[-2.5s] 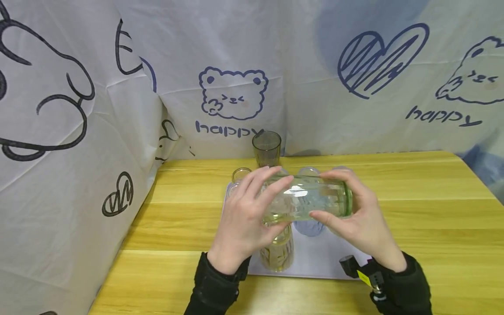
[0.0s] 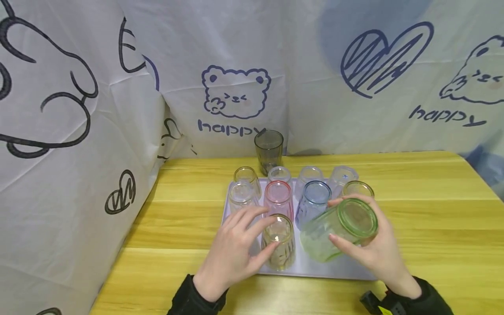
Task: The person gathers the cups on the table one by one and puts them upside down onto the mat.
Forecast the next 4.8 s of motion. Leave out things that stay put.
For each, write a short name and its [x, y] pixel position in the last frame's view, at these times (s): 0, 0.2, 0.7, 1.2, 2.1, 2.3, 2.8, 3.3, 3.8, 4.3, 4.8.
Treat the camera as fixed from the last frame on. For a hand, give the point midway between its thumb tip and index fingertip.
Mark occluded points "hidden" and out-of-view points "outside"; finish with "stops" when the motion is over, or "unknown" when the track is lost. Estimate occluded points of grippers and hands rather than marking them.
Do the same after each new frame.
green glass cup: [339, 229] [330, 237] [319, 245] stops
left hand: [274, 228] [275, 228] [275, 232] [275, 233] [275, 233] [274, 231] [266, 208] [267, 160] [272, 144] [275, 142] [276, 143]
right hand: [330, 215] [317, 223] [303, 230] [308, 229] [311, 227] [315, 222] [331, 199] [329, 169] [317, 157] [315, 160] [311, 163]

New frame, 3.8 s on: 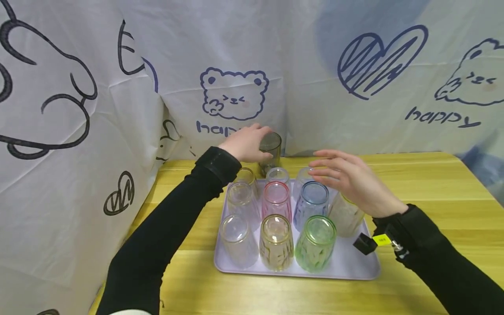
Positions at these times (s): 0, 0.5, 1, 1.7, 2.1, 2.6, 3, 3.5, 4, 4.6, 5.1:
smoky gray glass cup: [269, 153] [269, 153] [269, 152] [230, 157] [213, 166] [211, 165] [212, 165] [206, 161] [202, 145] [222, 176] [257, 188]
left hand: [270, 145] [273, 143] [274, 144] [238, 148] [217, 152] [210, 154] [214, 156] [210, 153] [209, 141] [225, 167] [251, 182]
right hand: [314, 158] [312, 160] [308, 164] [305, 177] [289, 194] [270, 200] [269, 202] [275, 201] [287, 196] [305, 193] [296, 200]

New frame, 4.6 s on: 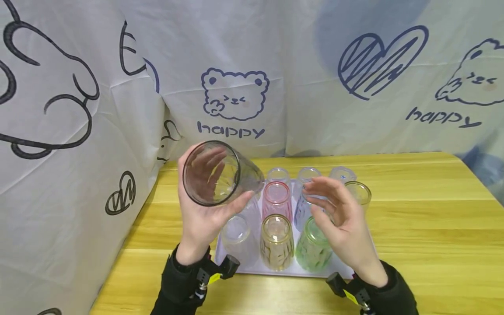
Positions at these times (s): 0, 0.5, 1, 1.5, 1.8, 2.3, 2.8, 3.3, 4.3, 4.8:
smoky gray glass cup: [224, 175] [258, 188] [281, 196] [293, 195] [304, 191] [309, 196] [311, 199] [326, 201] [363, 207] [401, 227]
left hand: [226, 167] [252, 181] [269, 187] [272, 185] [277, 191] [291, 196] [289, 196] [302, 202] [316, 214] [271, 218]
right hand: [306, 193] [297, 199] [297, 204] [304, 202] [312, 197] [316, 197] [315, 199] [338, 190] [359, 191] [389, 210]

